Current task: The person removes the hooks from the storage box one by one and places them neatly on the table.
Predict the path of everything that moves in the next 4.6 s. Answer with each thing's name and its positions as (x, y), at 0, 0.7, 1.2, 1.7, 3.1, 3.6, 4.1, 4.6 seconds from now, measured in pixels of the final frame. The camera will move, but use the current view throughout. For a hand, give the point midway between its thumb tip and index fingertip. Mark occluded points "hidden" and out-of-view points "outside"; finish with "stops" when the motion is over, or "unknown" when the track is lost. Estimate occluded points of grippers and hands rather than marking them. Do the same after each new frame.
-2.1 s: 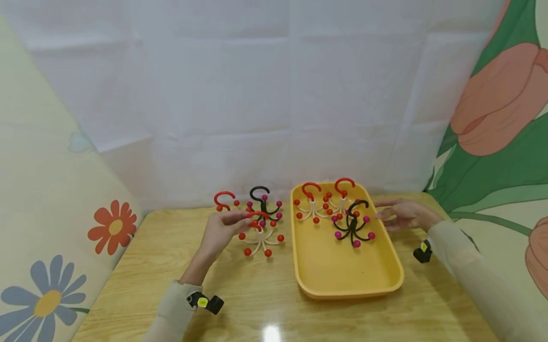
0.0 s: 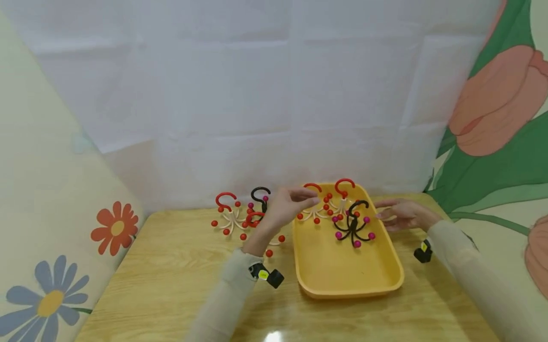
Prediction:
black hook with pink ball tips: (354, 225) (354, 225) (354, 225) (354, 225) (355, 223) (352, 218) (342, 211) (318, 206)
left hand: (302, 198) (321, 196) (332, 203) (336, 205) (335, 204) (332, 198) (321, 188) (296, 181)

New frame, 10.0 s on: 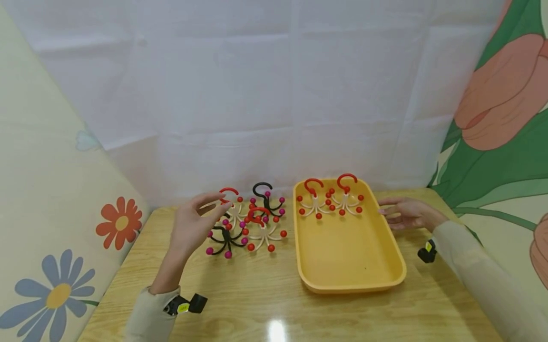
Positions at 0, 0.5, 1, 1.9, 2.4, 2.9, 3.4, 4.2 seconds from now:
left hand: (212, 200) (235, 192) (255, 187) (279, 174) (287, 178) (292, 180) stops

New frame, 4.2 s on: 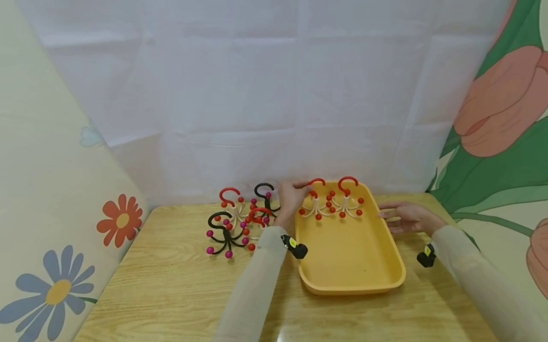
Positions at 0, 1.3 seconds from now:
white and red hook: (316, 200) (313, 189)
left hand: (293, 184) (288, 167)

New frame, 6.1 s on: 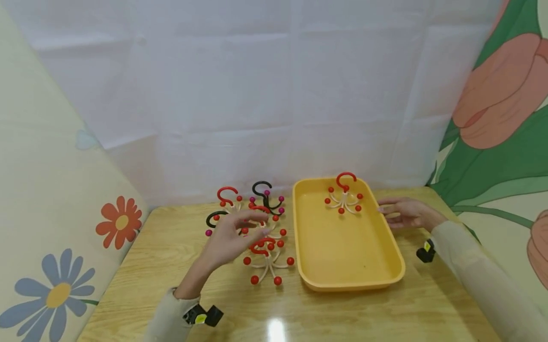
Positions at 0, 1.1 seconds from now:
left hand: (253, 224) (298, 170)

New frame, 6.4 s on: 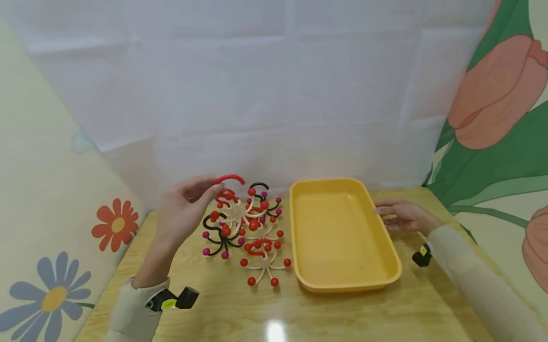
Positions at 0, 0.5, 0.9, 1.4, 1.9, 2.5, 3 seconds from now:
white and red hook: (239, 207) (213, 230) (204, 243) (204, 257) (208, 267) (218, 274) (221, 273)
left hand: (208, 185) (179, 210) (168, 223) (169, 236) (173, 247) (186, 252) (191, 250)

